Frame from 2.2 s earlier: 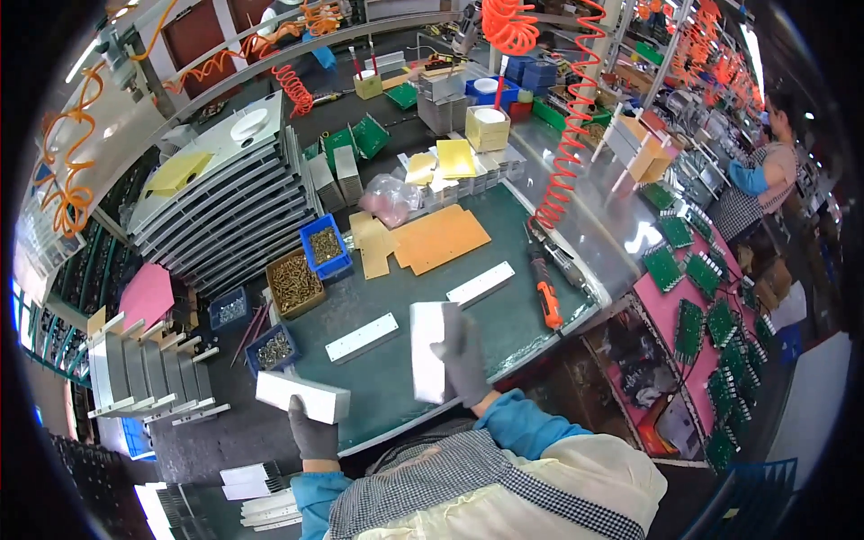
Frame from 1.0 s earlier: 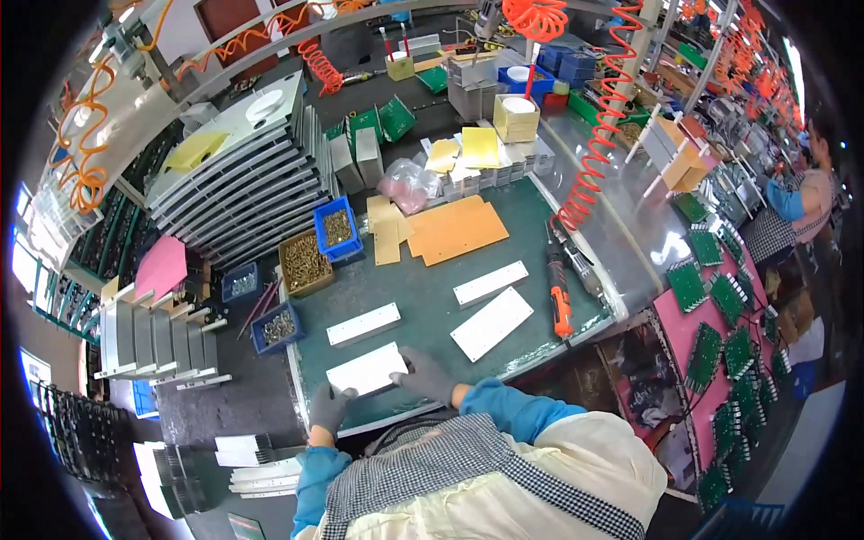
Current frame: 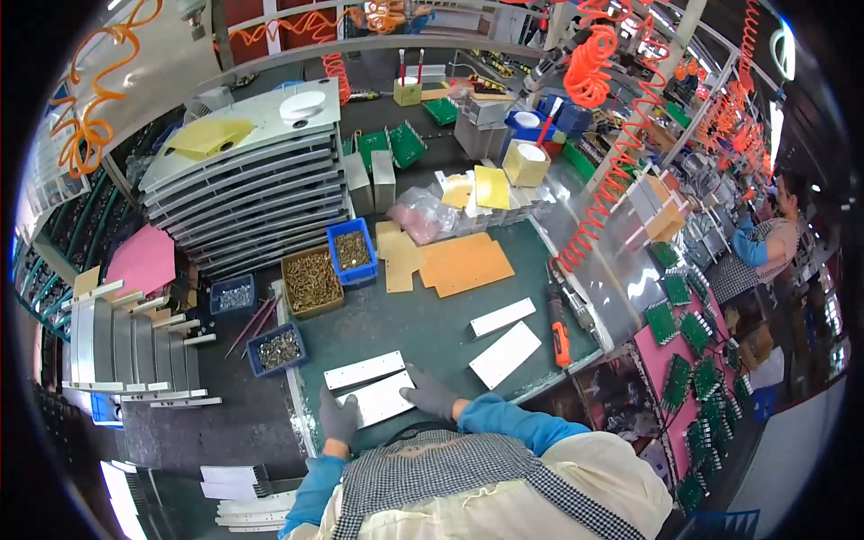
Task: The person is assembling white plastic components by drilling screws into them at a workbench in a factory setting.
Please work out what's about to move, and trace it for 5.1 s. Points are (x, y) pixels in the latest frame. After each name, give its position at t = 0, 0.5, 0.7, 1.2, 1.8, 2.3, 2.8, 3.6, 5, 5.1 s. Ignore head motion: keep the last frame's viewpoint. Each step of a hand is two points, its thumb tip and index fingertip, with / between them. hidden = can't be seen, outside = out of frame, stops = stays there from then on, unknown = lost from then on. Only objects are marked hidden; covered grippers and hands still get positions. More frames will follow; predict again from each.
orange electric screwdriver: (558, 327) (558, 327) (558, 327) (558, 327) (558, 327) (557, 312) (560, 309) (576, 315) stops
left hand: (351, 396)/(329, 381) (353, 393)/(328, 381) (349, 393)/(327, 378) (350, 393)/(329, 376) (339, 395)/(319, 380) (482, 387)/(451, 348) (487, 379)/(472, 339) (484, 353)/(442, 343) (485, 350)/(448, 339) (489, 351)/(452, 341)
right hand: (403, 390)/(407, 361) (408, 380)/(409, 356) (407, 384)/(410, 360) (407, 381)/(409, 360) (402, 383)/(403, 362) (543, 321)/(561, 297) (565, 332)/(570, 304) (517, 331)/(520, 315) stops

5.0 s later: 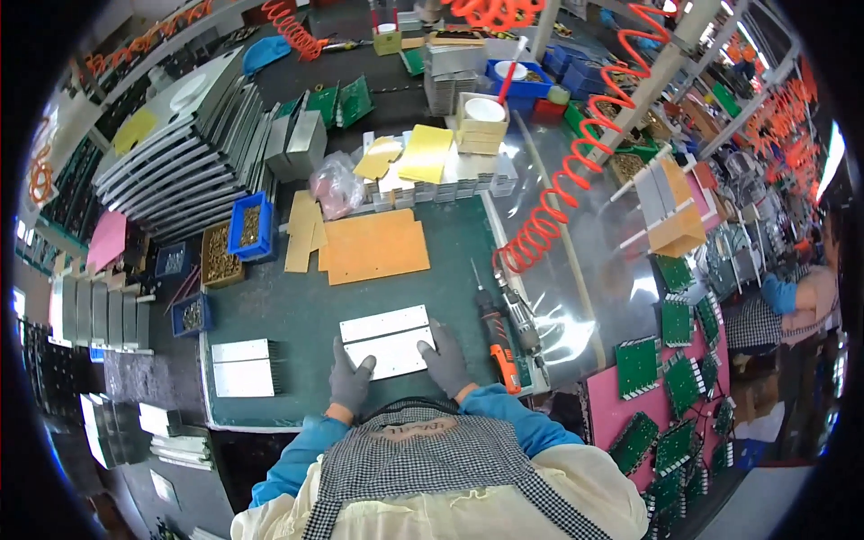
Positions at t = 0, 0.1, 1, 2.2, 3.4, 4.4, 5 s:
wide aluminium heat sink: (390, 354) (392, 356) (392, 354) (395, 358) (365, 365) stops
narrow aluminium heat sink: (383, 324) (386, 325) (385, 324) (386, 327) (360, 336) stops
small tan insulating sheet: (300, 247) (300, 247) (300, 247) (300, 247) (300, 247) (302, 277) (407, 348)
left hand: (371, 360)/(338, 338) (374, 363)/(341, 340) (373, 361)/(343, 340) (368, 360)/(337, 339) (212, 444)/(216, 457) (210, 479)/(212, 477) (213, 454)/(218, 456)
right hand: (420, 346)/(429, 322) (423, 347)/(432, 325) (428, 347)/(431, 324) (437, 345)/(444, 327) (344, 262)/(344, 241) (323, 230)/(319, 225) (438, 317)/(434, 306)

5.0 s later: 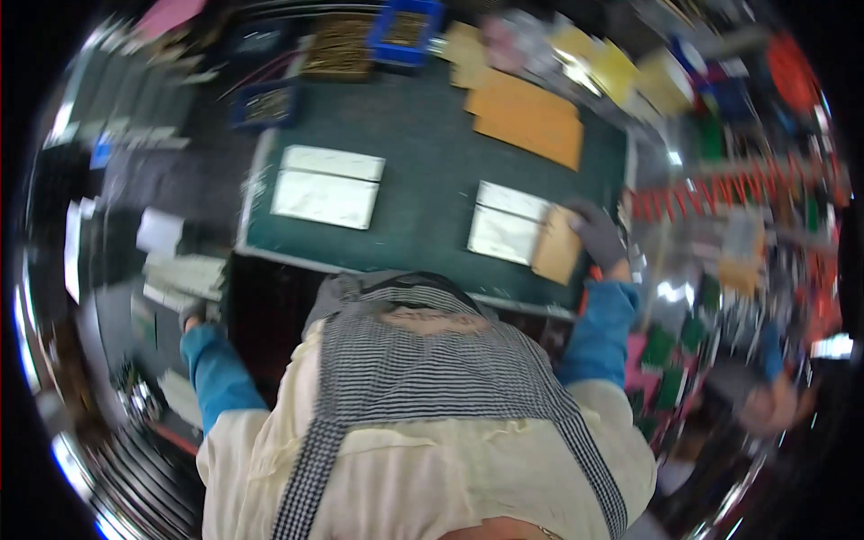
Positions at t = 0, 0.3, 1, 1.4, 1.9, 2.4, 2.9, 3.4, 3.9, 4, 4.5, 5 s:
small tan insulating sheet: (468, 65) (468, 65) (468, 65) (480, 67) (444, 123) (370, 194) stops
white plastic bar with holes: hidden hidden (177, 298) (173, 320) (125, 291) (247, 138) (421, 143) (392, 151) (303, 171) (296, 188) stops
white plastic bar with holes: hidden hidden (181, 299) (178, 306) (129, 287) (273, 111) (443, 150) (433, 161) (470, 170) (431, 217) (381, 179) (348, 201)
white plastic bar with holes: hidden hidden (181, 298) (177, 305) (128, 287) (281, 113) (449, 169) (439, 182) (480, 186) (450, 230) (467, 221) (554, 184)
white plastic bar with holes: hidden hidden (181, 299) (178, 306) (129, 287) (291, 117) (448, 188) (438, 200) (471, 209) (458, 245) (478, 233) (570, 198)
left hand: (213, 274)/(217, 278) (212, 301)/(218, 304) (195, 311)/(202, 308) (191, 318)/(200, 314) (164, 301)/(161, 287) (277, 222)/(279, 195) (383, 235)/(394, 216) (367, 236)/(376, 214) (298, 223)/(298, 227) (276, 220)/(265, 220) (353, 255)/(368, 244) (337, 235)/(334, 234)
right hand: (573, 227)/(569, 213) (571, 233)/(572, 212) (492, 111)/(504, 84) (473, 88)/(472, 76) (455, 81)/(445, 72) (381, 161)/(383, 138) (441, 150)/(430, 133) (440, 161)/(433, 151) (444, 173)/(443, 142) (419, 214)/(413, 188) (455, 197)/(448, 178) (573, 161)/(562, 136)

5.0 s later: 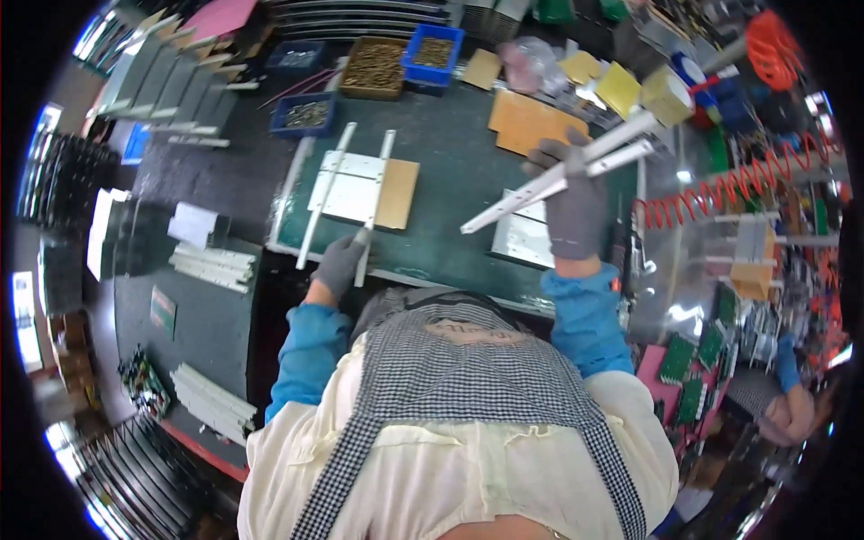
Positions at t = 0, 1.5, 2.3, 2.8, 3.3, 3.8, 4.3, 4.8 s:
white plastic bar with holes: (560, 171) (494, 215) (500, 226) stops
white plastic bar with holes: (574, 177) (631, 261) (566, 250) stops
left hand: (364, 235)/(361, 236) (499, 222)/(493, 214) (513, 237)/(495, 211) (430, 139)/(416, 116) (399, 82)/(389, 60) (367, 60)/(363, 64) (364, 53)/(360, 58) (374, 45)/(376, 48)
right hand: (575, 148)/(565, 131) (649, 243)/(651, 226) (575, 225)/(578, 214) (584, 223)/(589, 213) (617, 311)/(621, 307) (610, 290)/(615, 286) (600, 296)/(603, 292) (634, 294)/(639, 288)

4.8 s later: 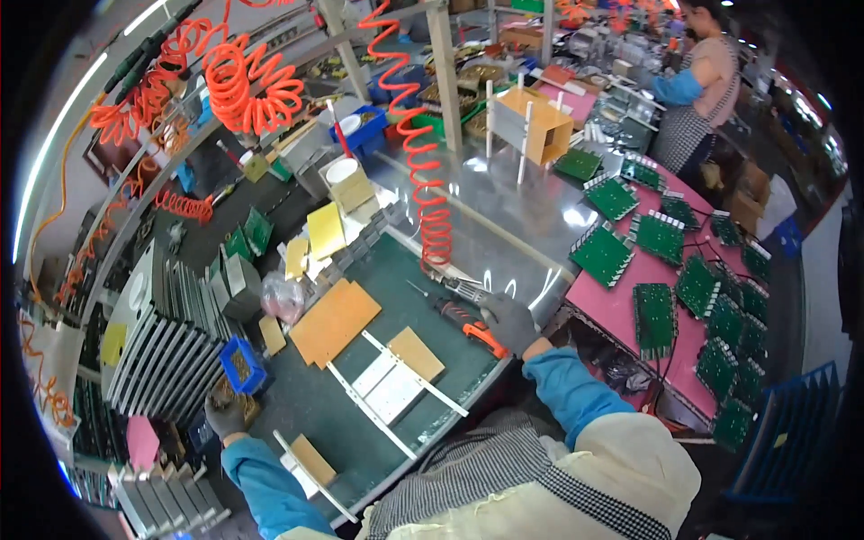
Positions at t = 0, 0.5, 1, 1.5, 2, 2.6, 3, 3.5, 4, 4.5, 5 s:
orange electric screwdriver: (471, 325) (471, 325) (470, 324) (467, 327) (512, 240) (476, 282) (460, 274) (464, 264) (434, 262) (432, 255) (393, 269)
handful of brass screws: (221, 400) (374, 396) (430, 404) (437, 395) (450, 386) (439, 402) (439, 407) (427, 414) hidden hidden hidden
left hand: (217, 392)/(220, 392) (363, 395)/(361, 377) (409, 392)/(417, 388) (419, 389)/(425, 379) (422, 377)/(439, 373) (416, 394)/(430, 387) (416, 397)/(430, 393) (403, 409)/(420, 397) (426, 384)/(444, 385) stops
right hand: (485, 312)/(483, 304) (482, 302)/(463, 300) (471, 323)/(456, 327) (463, 327)/(452, 330) (488, 259)/(475, 248) (458, 290)/(444, 269) (446, 278)/(436, 266) (448, 271)/(437, 275) (417, 263)/(410, 261) (421, 248)/(415, 251) (378, 283)/(377, 277)

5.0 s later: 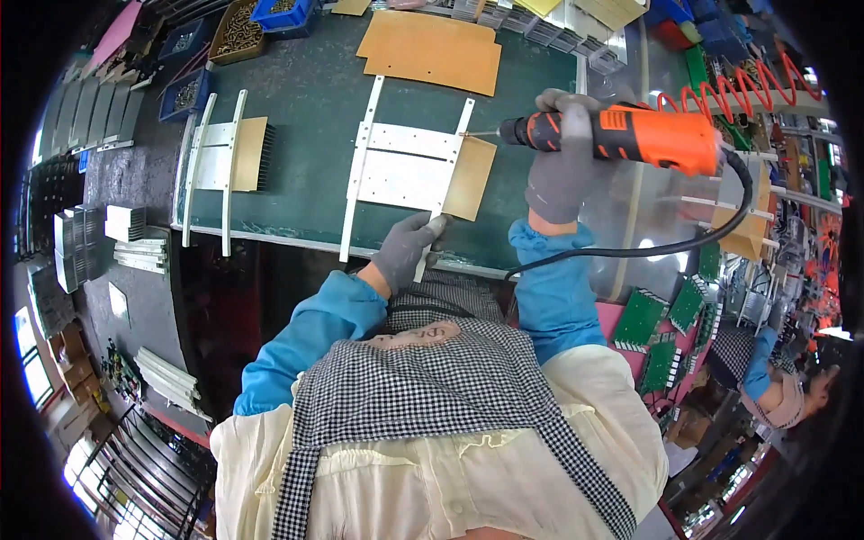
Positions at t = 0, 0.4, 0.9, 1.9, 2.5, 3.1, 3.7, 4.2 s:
orange electric screwdriver: (614, 135) (555, 66) (591, 109) (569, 103) (587, 134) (567, 104) (583, 140) (578, 94)
right hand: (570, 109)/(574, 102) (479, 88)/(500, 52) (526, 92)/(543, 83) (486, 111)/(514, 88) (513, 119)/(556, 89) (481, 117)/(531, 61) (503, 132)/(569, 79) (494, 101)/(515, 98)

